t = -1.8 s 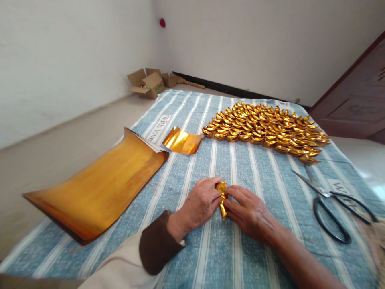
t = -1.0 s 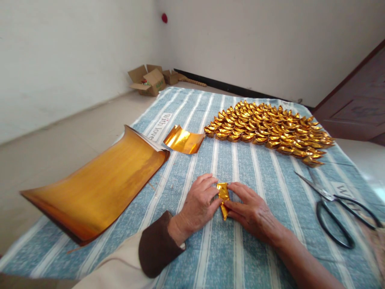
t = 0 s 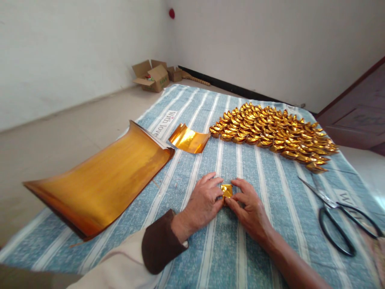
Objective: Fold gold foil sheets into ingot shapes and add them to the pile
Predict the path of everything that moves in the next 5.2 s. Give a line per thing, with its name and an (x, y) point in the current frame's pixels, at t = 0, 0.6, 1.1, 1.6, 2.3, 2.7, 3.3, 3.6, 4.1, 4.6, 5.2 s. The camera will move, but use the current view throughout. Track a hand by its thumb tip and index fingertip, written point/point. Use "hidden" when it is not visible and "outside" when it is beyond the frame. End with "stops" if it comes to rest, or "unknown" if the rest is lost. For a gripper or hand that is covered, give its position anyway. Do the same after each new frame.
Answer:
left hand: (224, 200)/(225, 198) (222, 200)/(228, 197) (220, 203)/(226, 196) (223, 201)/(226, 195) (226, 202)/(229, 189) (224, 202)/(227, 195) stops

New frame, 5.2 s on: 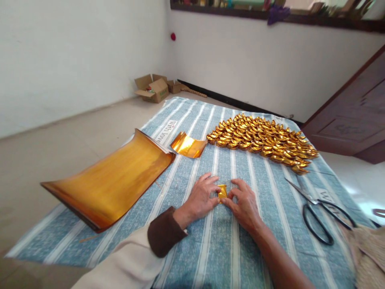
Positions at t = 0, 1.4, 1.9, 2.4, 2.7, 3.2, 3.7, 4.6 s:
small folded gold foil ingot: (223, 192) (213, 180) (214, 179) (215, 178) (215, 178) (215, 179) stops
left hand: (219, 201)/(223, 194) (211, 176)/(209, 177) (211, 174)/(210, 177) (211, 175)/(210, 177) (212, 176)/(211, 178) (212, 176)/(211, 178) stops
right hand: (223, 198)/(228, 201) (214, 184)/(216, 189) (214, 183)/(217, 188) (216, 180)/(219, 185) (216, 181)/(219, 186) (215, 180)/(219, 187) (216, 178)/(220, 187) (214, 182)/(215, 190)

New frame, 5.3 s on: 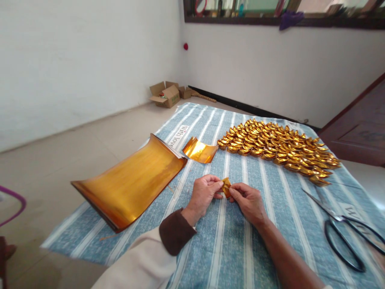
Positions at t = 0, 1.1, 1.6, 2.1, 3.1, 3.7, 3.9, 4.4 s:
left hand: (224, 183)/(221, 184) (226, 182)/(224, 183) (227, 182)/(225, 184) (228, 183)/(228, 185) (224, 183)/(225, 183) (225, 183)/(226, 183) (226, 183)/(228, 182) (225, 183)/(230, 180)
right hand: (229, 189)/(228, 192) (229, 187)/(227, 188) (229, 188)/(226, 190) (229, 188)/(228, 189) (230, 191)/(225, 181) (231, 190)/(225, 186) (231, 190)/(226, 186) (231, 191)/(226, 190)

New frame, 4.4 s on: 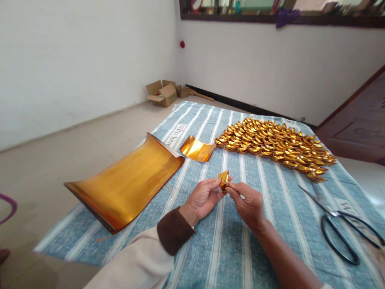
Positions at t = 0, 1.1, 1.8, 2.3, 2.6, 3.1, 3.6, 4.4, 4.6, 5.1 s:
left hand: (223, 181)/(228, 179) (224, 181)/(225, 182) (219, 180)/(223, 178) (226, 189)/(228, 180) (223, 183)/(226, 180) stops
right hand: (228, 189)/(224, 188) (228, 189)/(225, 179) (232, 186)/(226, 181) (230, 188)/(226, 180) (230, 190)/(226, 183) (230, 189)/(224, 185) (230, 188)/(225, 182) (228, 188)/(224, 180) (228, 188)/(223, 181) (229, 187)/(226, 179)

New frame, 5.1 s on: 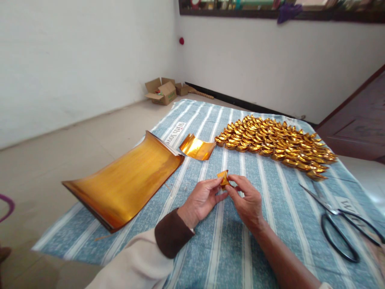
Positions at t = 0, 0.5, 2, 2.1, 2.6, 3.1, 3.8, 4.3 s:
left hand: (223, 179)/(226, 178) (224, 180)/(227, 179) (224, 180)/(225, 180) (224, 179)/(224, 179) (227, 181)/(226, 188) (228, 181)/(226, 190) (226, 181)/(226, 188) (225, 179)/(226, 181)

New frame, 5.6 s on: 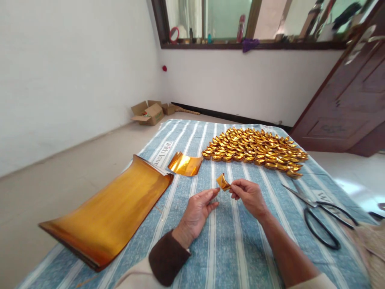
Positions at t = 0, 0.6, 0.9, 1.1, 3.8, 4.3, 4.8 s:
small folded gold foil ingot: (223, 182) (245, 177) (246, 176) (244, 175) (302, 154) hidden hidden
right hand: (231, 185)/(229, 190) (254, 175)/(250, 180) (256, 176)/(252, 177) (253, 178)/(249, 177) (302, 157)/(302, 155) (271, 172)/(270, 173) (226, 197)/(224, 200)

